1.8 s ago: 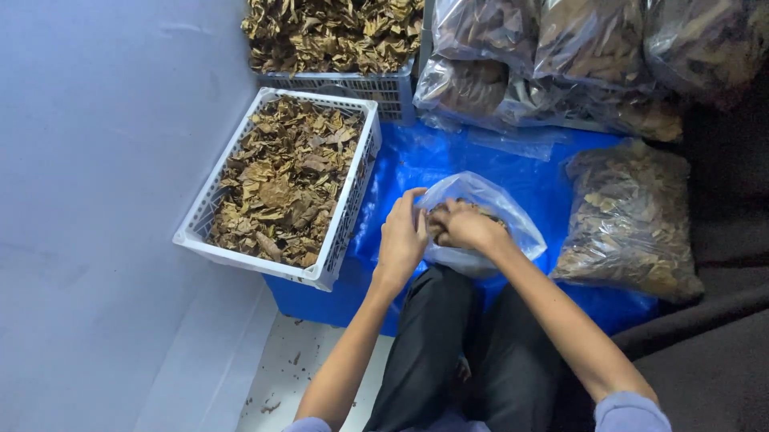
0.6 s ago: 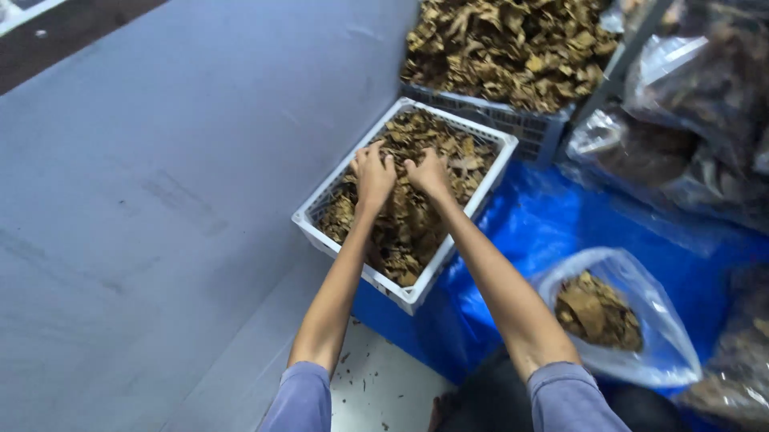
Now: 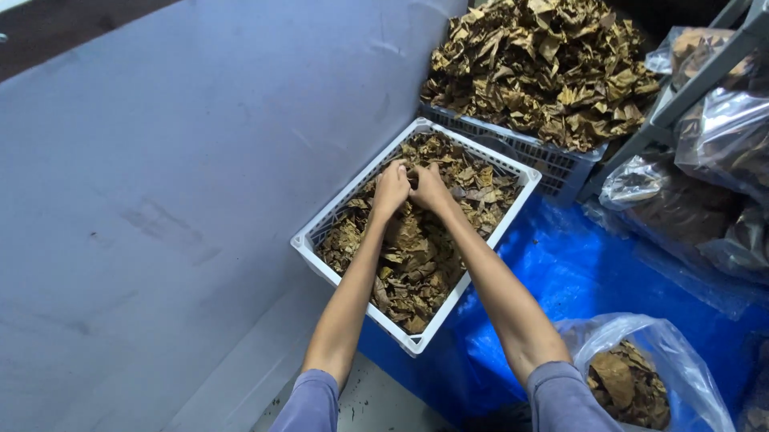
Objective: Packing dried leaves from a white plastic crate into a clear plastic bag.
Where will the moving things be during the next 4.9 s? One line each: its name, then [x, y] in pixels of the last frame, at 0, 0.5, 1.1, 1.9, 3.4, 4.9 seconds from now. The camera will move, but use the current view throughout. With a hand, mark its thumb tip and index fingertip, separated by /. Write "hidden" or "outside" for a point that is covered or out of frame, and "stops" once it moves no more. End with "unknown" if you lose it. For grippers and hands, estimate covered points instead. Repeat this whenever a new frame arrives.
handful of dried leaves: [410, 179] [406, 170] [410, 156] [409, 154] [661, 349] [620, 346]
open clear plastic bag: [637, 378] [637, 378] [637, 378] [637, 378] [637, 378] [625, 357]
left hand: [403, 167]/[408, 162] [399, 157]/[393, 156] [391, 154]/[386, 155] [386, 147]/[387, 147] [687, 338]/[707, 339] [581, 335]/[574, 333]
right hand: [406, 188]/[409, 176] [405, 169]/[420, 153] [399, 167]/[418, 140] [398, 161]/[401, 140] [575, 356]/[580, 334] [639, 392]/[640, 370]

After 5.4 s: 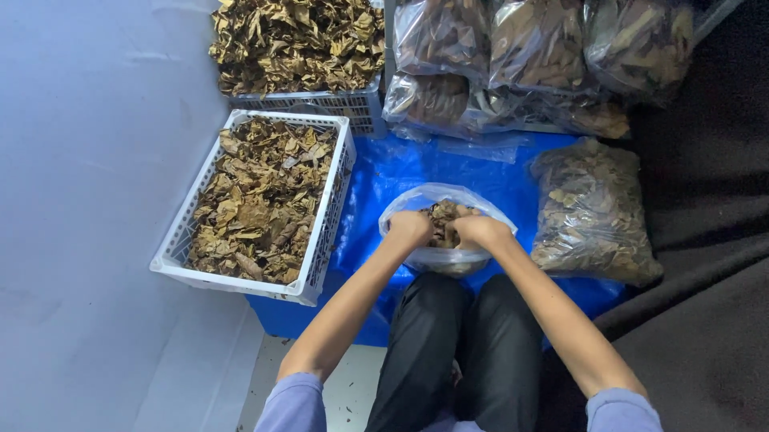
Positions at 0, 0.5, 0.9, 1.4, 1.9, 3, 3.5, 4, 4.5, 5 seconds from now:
open clear plastic bag: [447, 230] [451, 230] [452, 229] [453, 232] [455, 231] [452, 221] [446, 211] [442, 209] [445, 218] [440, 237]
left hand: [424, 226]/[420, 228] [431, 229]/[423, 229] [434, 226]/[432, 230] [436, 230]/[436, 221] [437, 235]/[438, 225] [445, 228]/[432, 201] [439, 222]/[428, 203] [448, 226]/[426, 198] [428, 227]/[431, 229] [312, 225]/[320, 211]
right hand: [454, 253]/[457, 235] [447, 230]/[453, 216] [446, 236]/[447, 215] [451, 235]/[453, 211] [461, 239]/[459, 218] [451, 228]/[448, 200] [447, 212]/[443, 188] [451, 208]/[433, 190] [446, 233]/[435, 214] [349, 210]/[345, 190]

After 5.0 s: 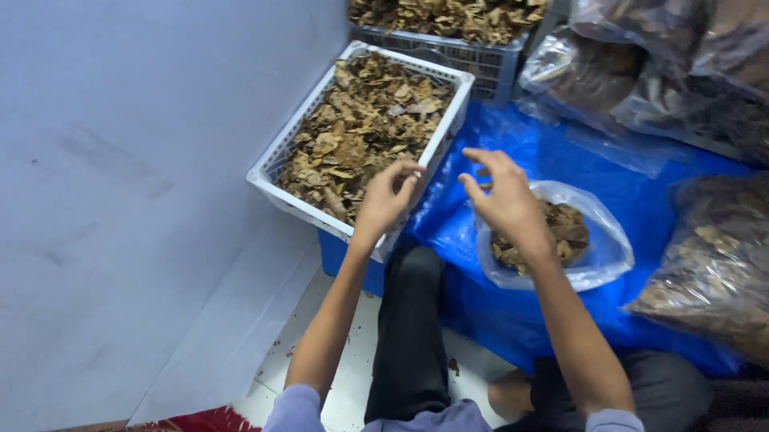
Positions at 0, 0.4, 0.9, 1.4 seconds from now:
left hand: [416, 183]/[428, 170] [445, 268]/[451, 264] [455, 313]/[464, 310] [459, 310]/[468, 306]
right hand: [465, 179]/[467, 155] [421, 215]/[416, 193] [450, 347]/[443, 339] [499, 332]/[492, 321]

